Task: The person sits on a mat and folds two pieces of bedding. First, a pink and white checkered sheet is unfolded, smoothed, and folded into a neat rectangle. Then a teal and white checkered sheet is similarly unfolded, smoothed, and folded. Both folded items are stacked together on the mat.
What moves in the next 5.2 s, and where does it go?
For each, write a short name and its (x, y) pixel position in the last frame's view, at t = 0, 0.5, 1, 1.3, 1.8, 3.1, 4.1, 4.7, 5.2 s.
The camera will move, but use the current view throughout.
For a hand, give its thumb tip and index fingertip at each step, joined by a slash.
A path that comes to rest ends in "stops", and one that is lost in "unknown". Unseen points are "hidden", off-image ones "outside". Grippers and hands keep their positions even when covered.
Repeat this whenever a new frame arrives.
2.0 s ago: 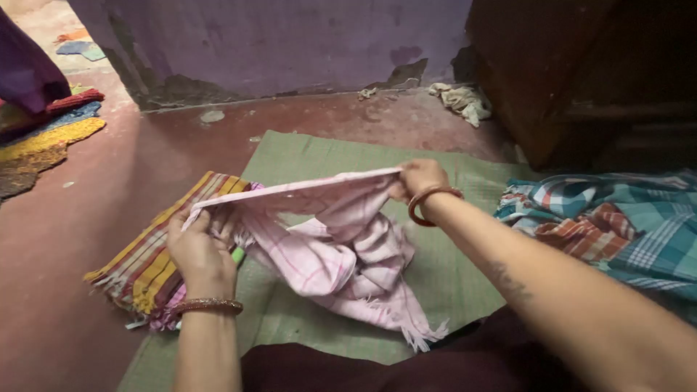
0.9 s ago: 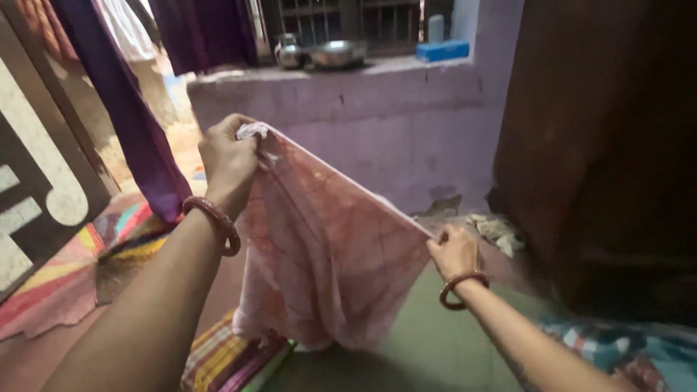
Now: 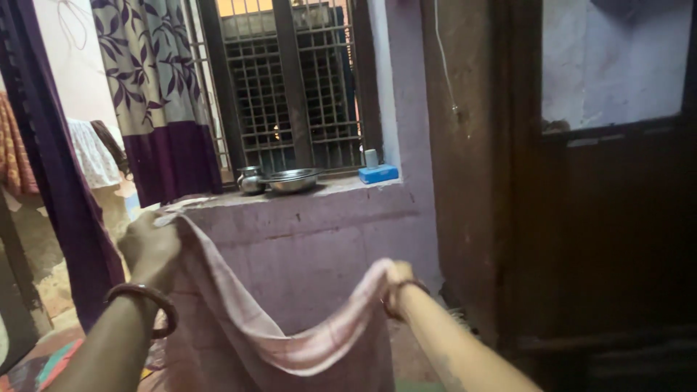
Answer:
pink and white checkered sheet: (285, 357) (283, 349) (293, 365) (303, 339) (296, 385) (325, 381) (355, 384) (311, 371) (316, 363)
left hand: (167, 223)/(167, 216) (130, 239)/(121, 234) (166, 283)/(158, 286) (197, 235)/(193, 237) (211, 218)/(209, 213) (319, 263)/(312, 259) (322, 271)/(324, 268) (301, 256)/(295, 256) (284, 250)/(277, 250)
right hand: (375, 254)/(375, 259) (396, 219)/(404, 223) (407, 249)/(404, 250) (379, 214)/(376, 209) (362, 223)/(351, 223) (323, 263)/(315, 265) (320, 266)/(315, 266) (340, 325)/(334, 317) (379, 340)/(382, 348)

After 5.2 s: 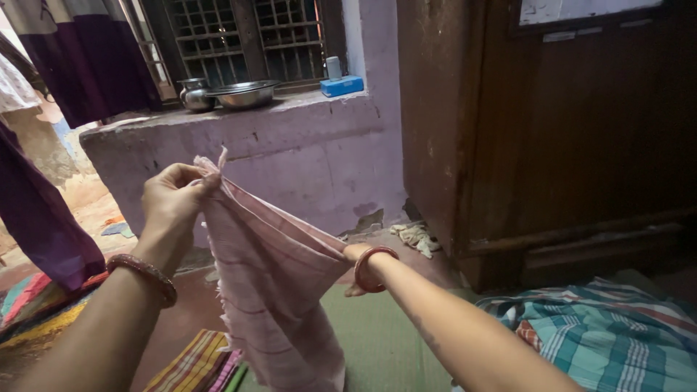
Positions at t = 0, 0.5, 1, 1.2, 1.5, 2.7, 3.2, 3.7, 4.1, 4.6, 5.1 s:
pink and white checkered sheet: (278, 289) (293, 280) (279, 271) (287, 283) (283, 281) (277, 291) (297, 310) (275, 317) (284, 258) (310, 350) (312, 349)
left hand: (219, 174)/(212, 175) (189, 229)/(187, 227) (182, 221)/(192, 209) (180, 217)/(184, 211) (188, 208)/(199, 207) (193, 205)/(197, 204) (203, 261)/(208, 268) (219, 231)/(225, 228) (221, 268)/(225, 262) outside outside
right hand: (345, 258)/(349, 265) (346, 179)/(338, 183) (334, 183)/(329, 181) (335, 187)/(331, 186) (328, 181)/(320, 177) (335, 182)/(328, 181) (343, 239)/(342, 240) (341, 210)/(335, 212) (343, 243)/(338, 236) outside/(385, 391) outside

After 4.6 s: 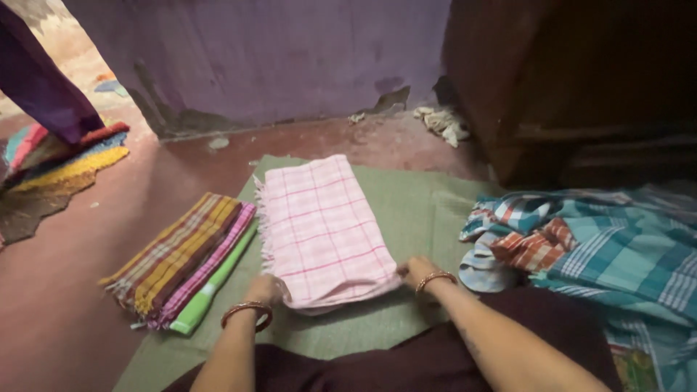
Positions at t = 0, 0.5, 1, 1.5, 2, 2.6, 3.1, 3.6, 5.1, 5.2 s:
left hand: (281, 294)/(288, 295) (341, 287)/(335, 281) (335, 298)/(338, 291) (313, 301)/(314, 301) (353, 300)/(349, 281) (325, 272)/(320, 261) (344, 265)/(338, 247) (317, 255)/(292, 251) (329, 219)/(318, 207) (320, 217)/(304, 208)
right hand: (405, 277)/(397, 275) (367, 293)/(366, 279) (380, 284)/(371, 278) (389, 285)/(384, 283) (361, 304)/(355, 284) (349, 266)/(348, 254) (347, 268)/(345, 246) (348, 254)/(356, 233) (333, 218)/(337, 205) (337, 214)/(343, 197)

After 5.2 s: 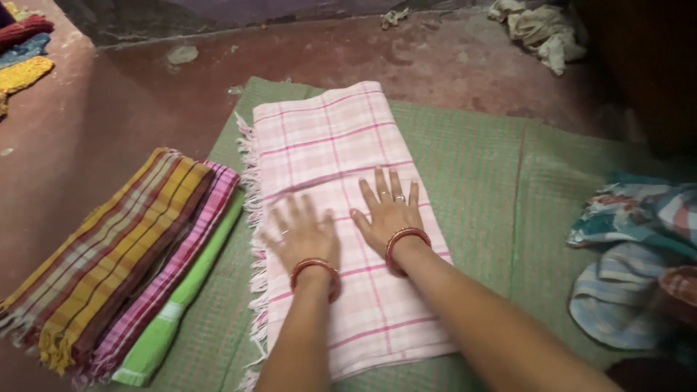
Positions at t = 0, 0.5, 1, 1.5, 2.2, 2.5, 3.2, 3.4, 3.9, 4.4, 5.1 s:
pink and white checkered sheet: (343, 226) (343, 226) (343, 226) (343, 226) (343, 226) (343, 226) (336, 206) (340, 206) (344, 212) (342, 220) (342, 220)
left hand: (325, 213)/(300, 194) (321, 220)/(332, 194) (342, 195)/(323, 168) (341, 190)/(320, 163) (330, 151)/(306, 133) (296, 136)/(253, 137) (295, 136)/(271, 130) (281, 138)/(271, 126) (330, 141)/(326, 131) (330, 131)/(319, 107) (330, 156)/(310, 135)
right hand: (355, 210)/(365, 178) (362, 215)/(352, 190) (349, 198)/(351, 164) (345, 179)/(347, 150) (349, 142)/(354, 124) (366, 110)/(392, 94) (349, 126)/(358, 100) (360, 118)/(358, 98) (335, 134)/(336, 124) (334, 129)/(331, 108) (335, 158)/(337, 133)

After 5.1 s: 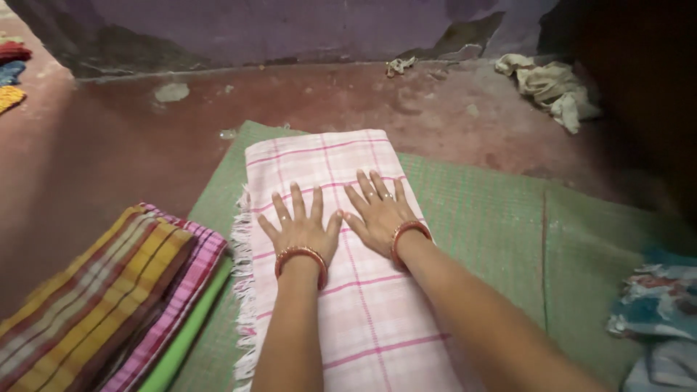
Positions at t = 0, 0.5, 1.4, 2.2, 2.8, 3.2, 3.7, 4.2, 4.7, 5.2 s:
pink and white checkered sheet: (343, 267) (343, 267) (343, 267) (330, 260) (328, 310) (327, 301) (335, 309) (346, 350) (348, 382) outside
left hand: (340, 214)/(316, 186) (351, 297)/(314, 255) outside outside outside outside outside outside outside outside
right hand: (345, 215)/(347, 184) (360, 305)/(363, 250) outside outside outside outside outside outside outside outside

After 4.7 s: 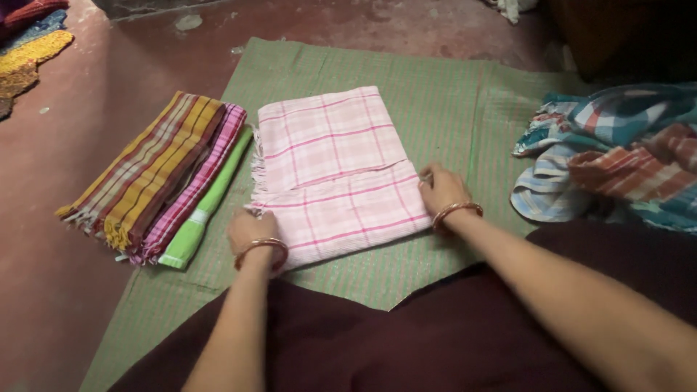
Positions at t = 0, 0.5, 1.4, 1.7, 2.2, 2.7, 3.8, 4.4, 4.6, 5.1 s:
pink and white checkered sheet: (335, 176) (336, 171) (336, 171) (335, 171) (335, 173) (334, 174) (367, 198) (369, 195) (371, 194) (358, 210)
left hand: (267, 216)/(250, 216) (339, 221)/(317, 197) (266, 217)/(252, 206) (292, 210)/(292, 207) (258, 198)/(256, 204) (368, 227)/(344, 201) (269, 187)/(283, 187) (310, 210)/(299, 201) (306, 206)/(290, 193) (304, 233)/(283, 239)
right hand: (420, 183)/(424, 171) (388, 216)/(388, 185) (386, 216)/(381, 186) (386, 216)/(381, 186) (387, 216)/(382, 186) (413, 229)/(385, 194) (434, 163)/(439, 181) (442, 183)/(449, 187) (448, 177)/(456, 178) (418, 186)/(425, 175)

